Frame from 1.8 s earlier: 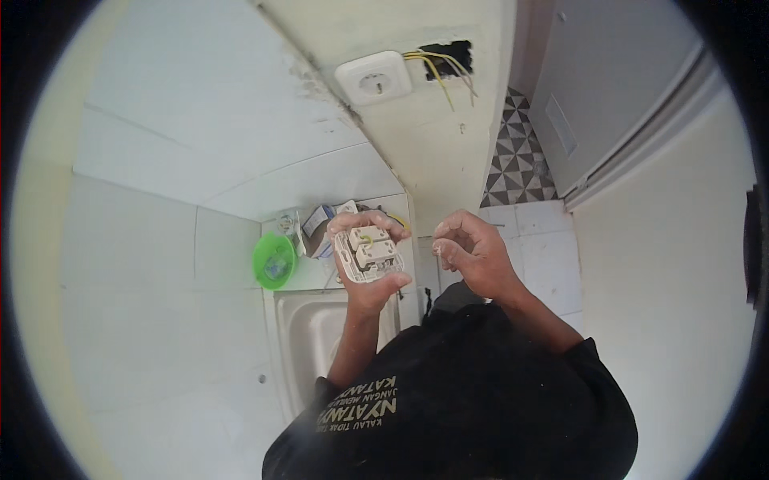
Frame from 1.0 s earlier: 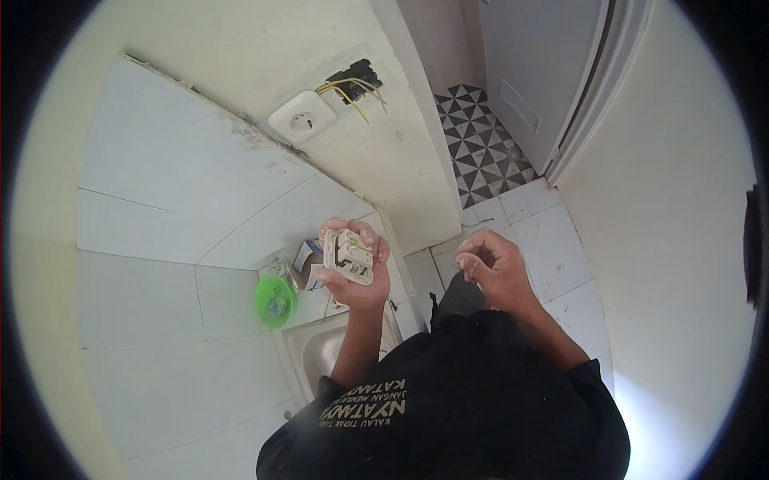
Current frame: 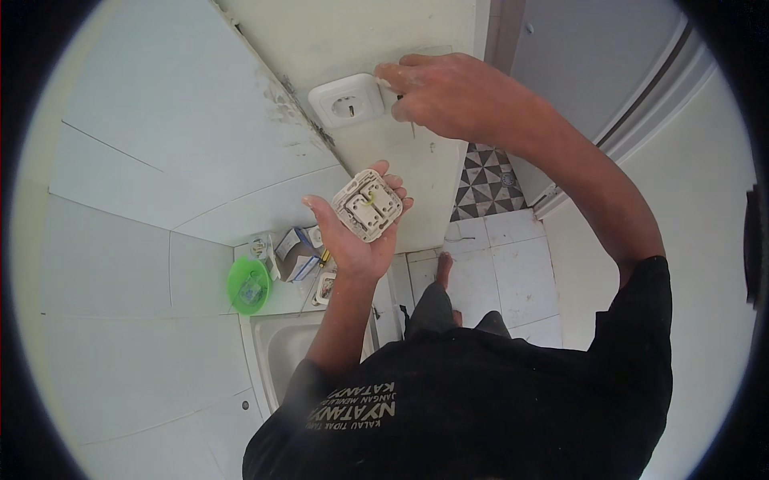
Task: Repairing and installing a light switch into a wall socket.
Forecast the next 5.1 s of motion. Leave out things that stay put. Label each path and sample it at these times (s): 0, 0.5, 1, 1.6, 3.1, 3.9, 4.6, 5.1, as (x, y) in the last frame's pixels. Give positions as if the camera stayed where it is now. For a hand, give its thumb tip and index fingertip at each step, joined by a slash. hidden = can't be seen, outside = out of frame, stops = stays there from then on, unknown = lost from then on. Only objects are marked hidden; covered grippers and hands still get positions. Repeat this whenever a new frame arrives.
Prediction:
white double light switch: (367, 205) (355, 177) (359, 167) (361, 162) (373, 164) (384, 150) stops
yellow and grey electrical wires: (394, 94) (376, 119) (373, 116) (371, 117) hidden (406, 85) stops
left hand: (299, 198)/(380, 165) (308, 194)/(342, 143) (322, 186)/(342, 138) (343, 178)/(340, 135) (319, 147)/(362, 130) (331, 231)/(295, 220) (309, 319)/(305, 319) (335, 261)/(329, 257)
right hand: (423, 105)/(414, 105) (400, 124)/(383, 125) (403, 128)/(374, 130) (400, 131)/(371, 133) (397, 134)/(386, 130) (463, 219)/(458, 217) (360, 275)/(353, 270) (356, 253)/(357, 236)

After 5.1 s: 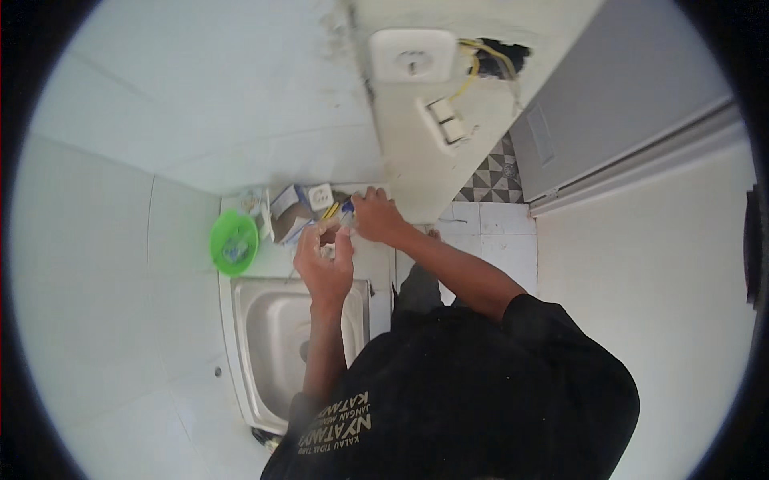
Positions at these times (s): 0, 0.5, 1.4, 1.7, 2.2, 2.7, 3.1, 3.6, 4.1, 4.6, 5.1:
blue and yellow pliers: (350, 206) (390, 241) (560, 195) (547, 149) (548, 146) (549, 142) (549, 140) (527, 176) (586, 214) (561, 159) (554, 157)
yellow and grey electrical wires: (485, 60) (485, 60) (516, 61) (523, 70) (521, 71) (517, 71) (515, 69) (509, 87) (505, 76) (513, 82) (510, 83)
left hand: (343, 229)/(337, 224) (475, 99)/(501, 94) (520, 52)/(514, 51) (523, 53)/(519, 52) (521, 56)/(534, 64) (512, 53)/(534, 65) (512, 54)/(531, 63) (505, 67)/(520, 78) (508, 59)/(516, 65) (506, 64)/(524, 80) (493, 61)/(522, 81)
right hand: (358, 219)/(361, 201) (388, 257)/(402, 252) (536, 218)/(522, 211) (530, 184)/(525, 164) (530, 174)/(530, 166) (536, 172)/(539, 158) (536, 169)/(540, 150) (503, 216)/(502, 210) (567, 238)/(565, 227) (553, 194)/(545, 186) (547, 195)/(539, 191)

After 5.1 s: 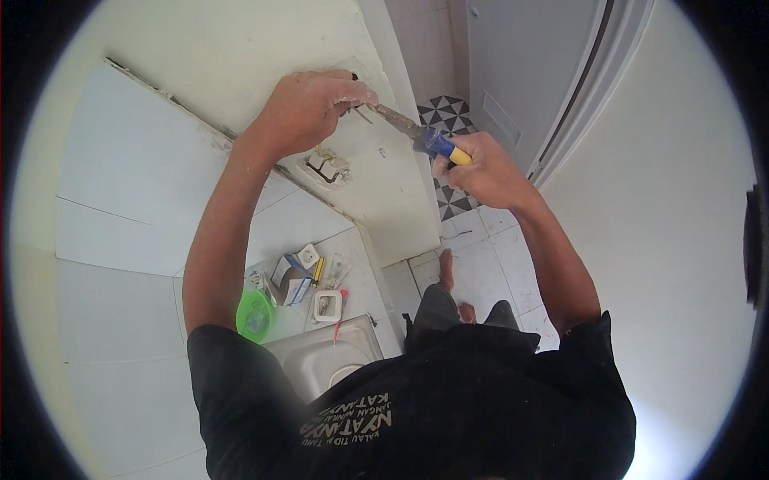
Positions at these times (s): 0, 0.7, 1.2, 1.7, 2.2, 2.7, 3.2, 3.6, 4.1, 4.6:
blue and yellow pliers: (431, 142) (440, 266) (449, 183) (418, 146) (417, 147) (417, 148) stops
yellow and grey electrical wires: (361, 108) (356, 102) (357, 110) (354, 120) stops
left hand: (337, 101)/(369, 100) (347, 93)/(361, 90) (355, 90)/(353, 92) (353, 110)/(348, 110) (351, 109)/(346, 112) (350, 110)/(348, 111) (349, 109)/(346, 112) (341, 109)/(351, 110) stops
right hand: (454, 176)/(446, 176) (452, 273)/(449, 274) (465, 218)/(459, 213) (434, 175)/(441, 181) (432, 175)/(442, 183) (433, 177)/(441, 184) (432, 182)/(441, 187) (426, 180)/(433, 187) (436, 177)/(437, 185) (444, 188)/(430, 189)

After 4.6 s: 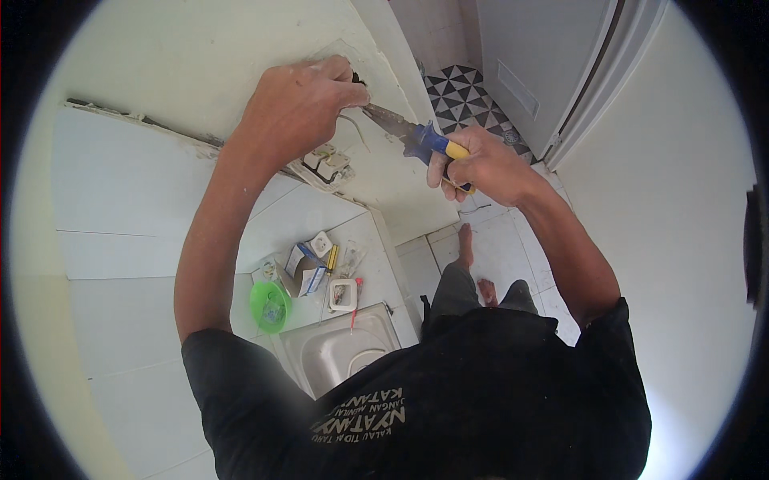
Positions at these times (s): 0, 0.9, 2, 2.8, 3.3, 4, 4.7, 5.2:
blue and yellow pliers: (423, 142) (444, 160) (412, 137) (415, 133) (411, 132) (517, 242) (358, 248) (357, 248)
yellow and grey electrical wires: (354, 113) (359, 120) (344, 98) (344, 101) (341, 101) (340, 108) (316, 102) (316, 102)
left hand: (331, 96)/(353, 99) (343, 105)/(360, 110) (327, 93)/(343, 89) (326, 95)/(343, 89) (320, 98)/(338, 91) (332, 102)/(344, 92) (350, 306)/(326, 295) (379, 205)/(301, 174)
right hand: (456, 180)/(441, 182) (463, 194)/(468, 185) (430, 178)/(422, 166) (436, 172)/(429, 161) (432, 168)/(427, 160) (528, 280)/(512, 274) (374, 260)/(375, 248) (375, 270)/(374, 257)

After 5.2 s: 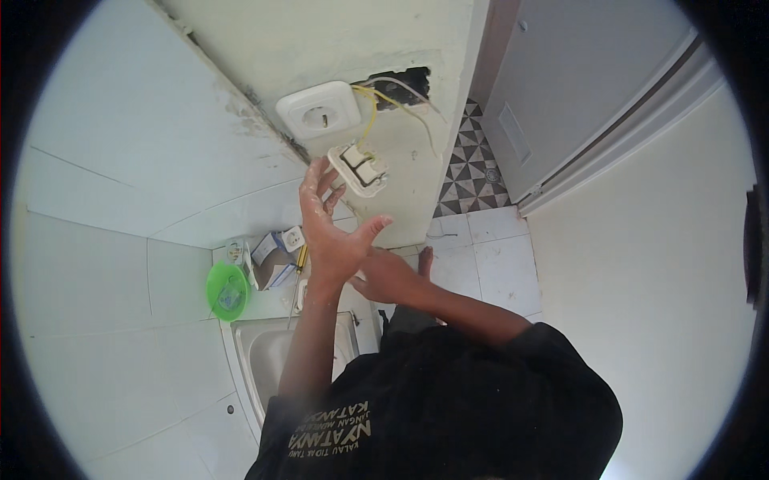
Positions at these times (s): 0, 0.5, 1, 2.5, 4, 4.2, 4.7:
white double light switch: (359, 168) (349, 168) (336, 170) (337, 173) (358, 172) (358, 166) (358, 162)
yellow and grey electrical wires: (386, 97) (392, 93) (365, 117) (354, 134) (375, 106) (369, 113) (357, 129)
left hand: (394, 218)/(318, 161) (364, 193)/(331, 141) (333, 193)/(343, 142) (313, 196)/(340, 149) (384, 205)/(326, 150) (371, 207)/(323, 153) (370, 207)/(317, 155)
right hand: (354, 277)/(354, 263) (444, 96)/(427, 94) (405, 129)/(395, 132) (400, 129)/(396, 135) (412, 128)/(404, 133) (403, 140)/(394, 137) (399, 149)/(389, 143)

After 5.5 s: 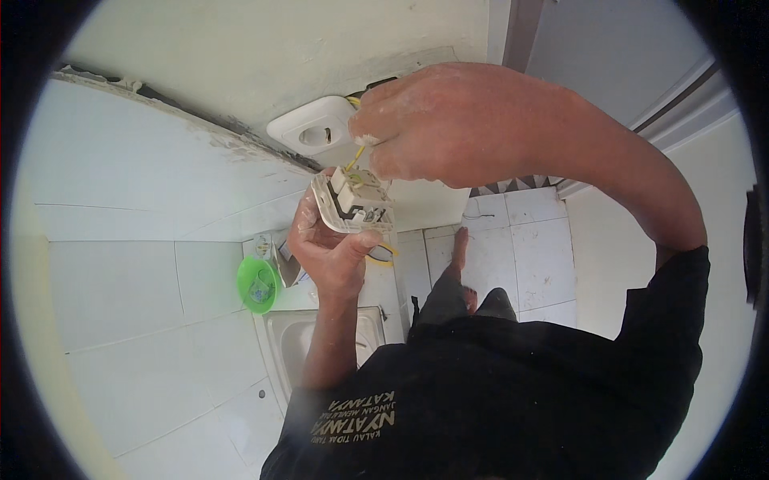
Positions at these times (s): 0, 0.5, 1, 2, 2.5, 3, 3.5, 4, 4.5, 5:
white double light switch: (354, 200) (355, 192) (375, 190) (439, 148) (445, 142) (444, 127) (436, 130) (434, 115) (431, 117) (432, 124)
yellow and grey electrical wires: (362, 144) (359, 141) (376, 122) (404, 97) (404, 97) (408, 94) (407, 92) (384, 92) stops
left hand: (373, 235)/(329, 169) (386, 218)/(332, 166) (410, 212)/(337, 170) (425, 169)/(403, 158) (372, 133)/(370, 118) (383, 73)/(365, 62) (383, 75)/(359, 43) (367, 157)/(343, 148) (405, 146)/(391, 126) (396, 147)/(381, 131)
right hand: (414, 159)/(399, 157) (405, 165)/(392, 158) (419, 139)/(404, 136) (466, 159)/(475, 120) (467, 148)/(482, 122) (465, 130)/(475, 107) (448, 144)/(463, 109) (446, 130)/(463, 100) (445, 134)/(464, 102) (445, 145)/(466, 107)

